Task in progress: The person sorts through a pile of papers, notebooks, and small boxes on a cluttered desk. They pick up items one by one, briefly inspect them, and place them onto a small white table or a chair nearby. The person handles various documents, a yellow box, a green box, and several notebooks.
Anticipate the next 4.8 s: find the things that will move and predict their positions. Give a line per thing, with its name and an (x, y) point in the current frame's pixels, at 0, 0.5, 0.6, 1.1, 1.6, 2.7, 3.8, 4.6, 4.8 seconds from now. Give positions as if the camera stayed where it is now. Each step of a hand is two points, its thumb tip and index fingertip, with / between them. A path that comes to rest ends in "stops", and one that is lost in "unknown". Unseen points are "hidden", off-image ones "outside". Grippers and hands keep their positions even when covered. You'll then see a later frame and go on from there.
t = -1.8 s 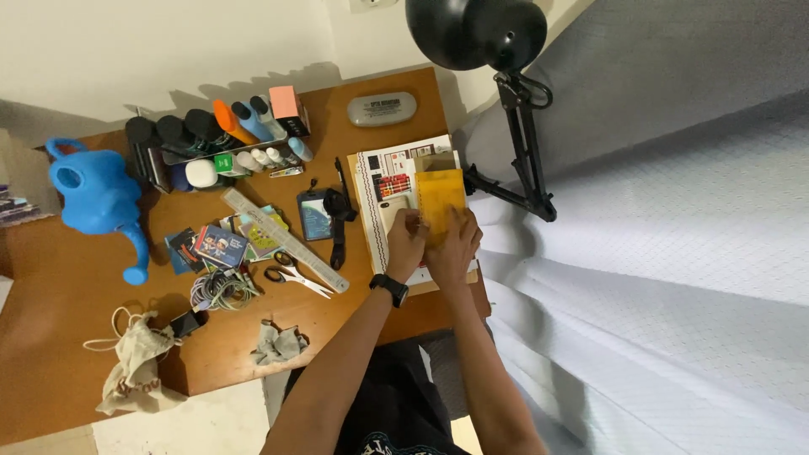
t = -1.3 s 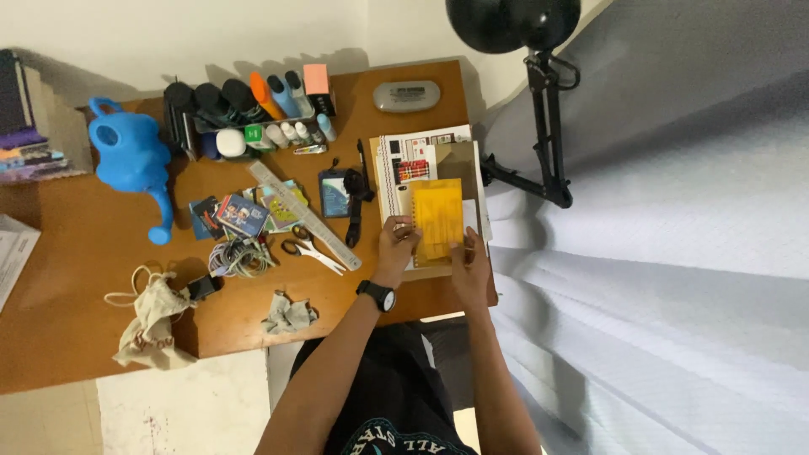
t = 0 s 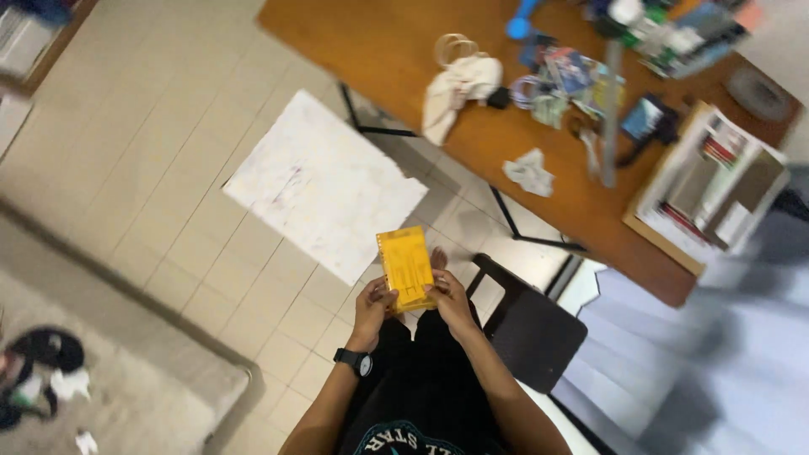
yellow spiral notebook: (406, 268) (346, 253) (343, 248) (336, 244) stops
brown window envelope with white paper: (746, 200) (746, 200) (746, 200) (746, 200) (746, 200) (746, 200) (700, 196) (658, 210) (647, 210)
left hand: (398, 289)/(391, 277) (346, 279)/(339, 270) (344, 274)/(339, 268) (340, 263)/(332, 260) (332, 317)/(333, 311) (535, 225)/(541, 222) (718, 211)/(701, 211) (675, 211)/(665, 208) (653, 211)/(634, 206)
right hand: (424, 285)/(427, 273) (365, 255)/(358, 243) (361, 249)/(355, 238) (355, 256)/(353, 236) (421, 283)/(419, 276) (647, 265)/(641, 259) (718, 223)/(723, 221) (710, 233)/(706, 236) (688, 236)/(695, 236)

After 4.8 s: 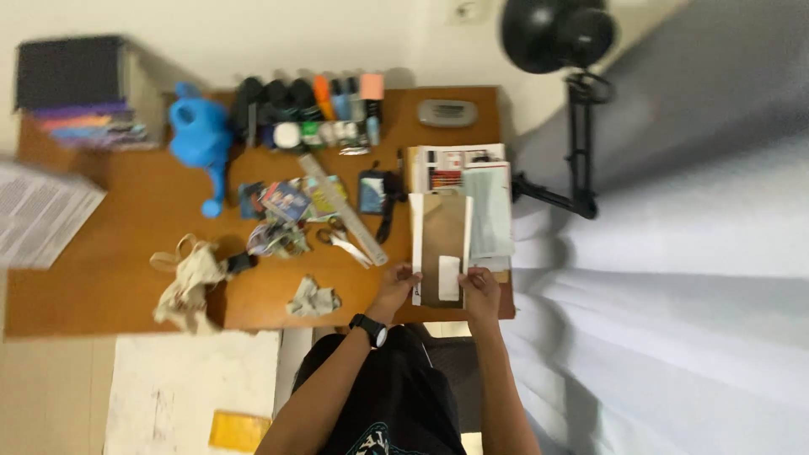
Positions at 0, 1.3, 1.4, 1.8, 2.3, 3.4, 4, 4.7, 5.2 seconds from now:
yellow spiral notebook: (239, 432) (239, 432) (239, 432) (231, 431) (214, 440) (240, 431) stops
brown window envelope with white paper: (442, 249) (272, 413) (269, 401) (259, 385) (268, 394) (254, 396) (243, 399) stops
left hand: (422, 272)/(414, 269) outside outside (236, 437)/(233, 451) (212, 452)/(211, 454) outside/(219, 443) outside (343, 351)/(349, 341) (450, 270)/(450, 256)
right hand: (460, 276)/(465, 272) (279, 417)/(281, 414) (274, 402)/(276, 398) (264, 381)/(263, 378) (274, 400)/(274, 393) (260, 451)/(267, 437) (333, 426)/(331, 422) (426, 331)/(423, 327) (473, 259)/(494, 252)

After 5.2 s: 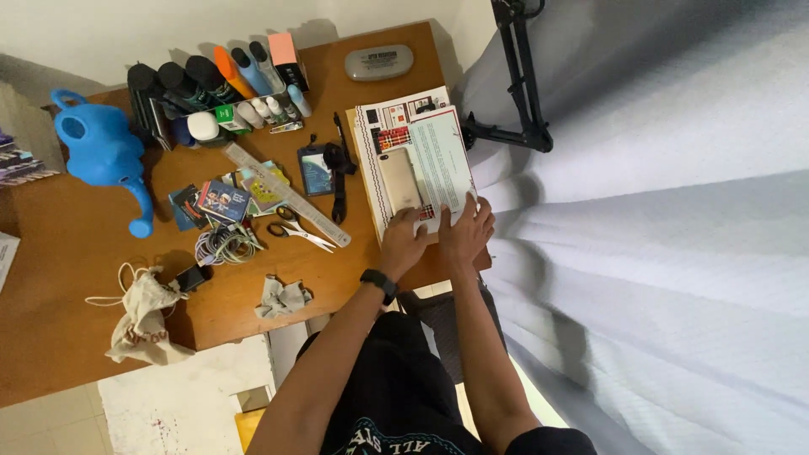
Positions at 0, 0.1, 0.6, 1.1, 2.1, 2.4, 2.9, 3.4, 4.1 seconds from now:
yellow spiral notebook: (249, 430) (249, 430) (249, 430) (249, 430) (249, 430) (249, 430) (251, 427) (255, 421) (227, 425)
pale blue printed paper: (442, 164) (442, 164) (444, 167) (442, 179) (297, 310) (259, 406) (267, 400) (262, 398) (262, 415)
left hand: (425, 225)/(423, 210) (430, 215)/(427, 202) (447, 207)/(431, 194) (434, 211)/(426, 205) (285, 353)/(288, 347) (246, 447)/(250, 439) outside/(227, 451) (256, 444)/(224, 434) (227, 451)/(193, 442)
right hand: (447, 208)/(468, 196) (443, 202)/(473, 188) (440, 210)/(472, 193) (444, 219)/(476, 209) (318, 328)/(324, 320) (275, 420)/(281, 412) (279, 412)/(283, 408) (268, 415)/(278, 405) (271, 438)/(276, 433)

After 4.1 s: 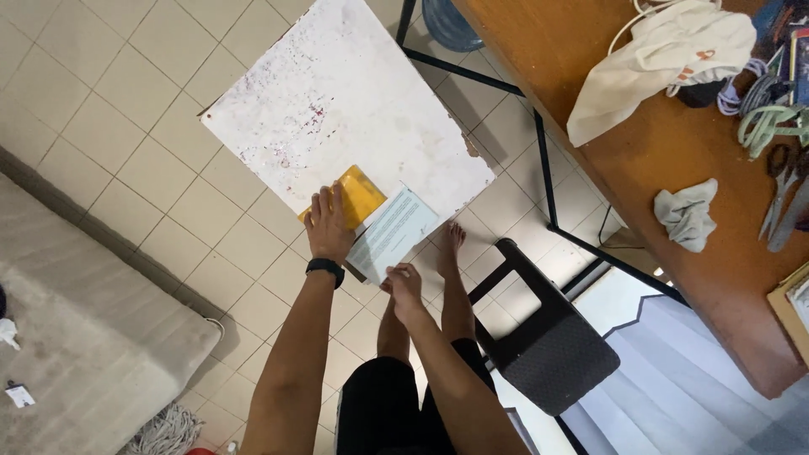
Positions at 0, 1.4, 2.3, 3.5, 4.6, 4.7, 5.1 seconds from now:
yellow spiral notebook: (348, 200) (328, 197) stops
pale blue printed paper: (392, 235) (374, 221) (374, 221) (374, 221) hidden hidden hidden
white card with red border: outside outside outside (587, 271) (369, 223) stops
left hand: (349, 230)/(336, 185) outside outside (587, 313)/(581, 293) (332, 397)/(335, 387) (329, 388)/(333, 378) (354, 365)/(356, 359)
right hand: (389, 267)/(394, 267) outside outside (633, 327)/(630, 322) (374, 276)/(377, 254) (383, 279)/(389, 258) (477, 319)/(467, 310)

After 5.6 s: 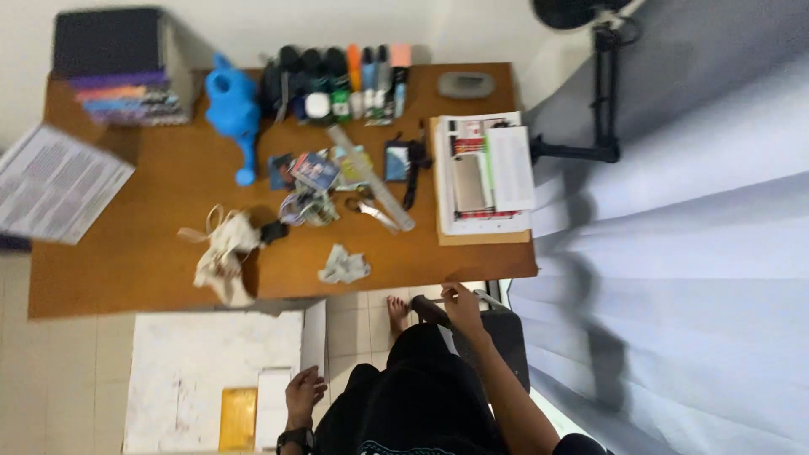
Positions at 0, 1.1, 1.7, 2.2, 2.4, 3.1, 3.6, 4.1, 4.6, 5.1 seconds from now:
folded white printed sheet: (511, 168) (508, 172) (505, 179) (461, 184) (421, 200) (279, 397) (287, 385) (265, 404) stops
left hand: (315, 371)/(319, 367) (491, 196)/(492, 205) (492, 187)/(489, 189) (431, 200)/(439, 200) (384, 227)/(393, 222) (228, 445)/(243, 436) outside outside (299, 388)/(302, 385) (424, 244)/(426, 250)
right hand: (447, 295)/(441, 288) (527, 203)/(532, 204) (525, 206)/(528, 212) (478, 224)/(482, 227) (435, 247)/(440, 247) (254, 435)/(263, 420) (266, 419)/(272, 413) (292, 423)/(298, 412) (394, 317)/(393, 313) (484, 244)/(483, 241)

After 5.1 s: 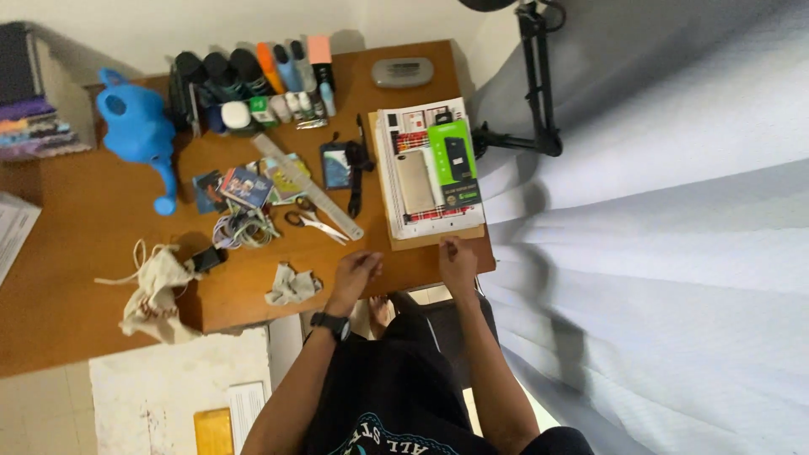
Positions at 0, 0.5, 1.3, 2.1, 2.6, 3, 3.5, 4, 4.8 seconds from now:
yellow spiral notebook: (214, 432) (214, 432) (214, 432) (214, 432) (214, 432) (214, 432) (214, 432) (205, 437) (253, 420)
green and black product box: (454, 163) (457, 163) (401, 211) (251, 430) (228, 438) stops
left hand: (377, 254)/(382, 258) (447, 199)/(434, 195) (400, 241)/(391, 226) (264, 454)/(259, 443) outside outside outside outside outside
right hand: (442, 245)/(441, 241) (442, 215)/(469, 191) (400, 268)/(424, 241) (269, 438)/(279, 420) (242, 441)/(249, 431) (262, 436)/(267, 413) (235, 437)/(233, 430) (201, 436)/(194, 420) (237, 425)/(225, 416)

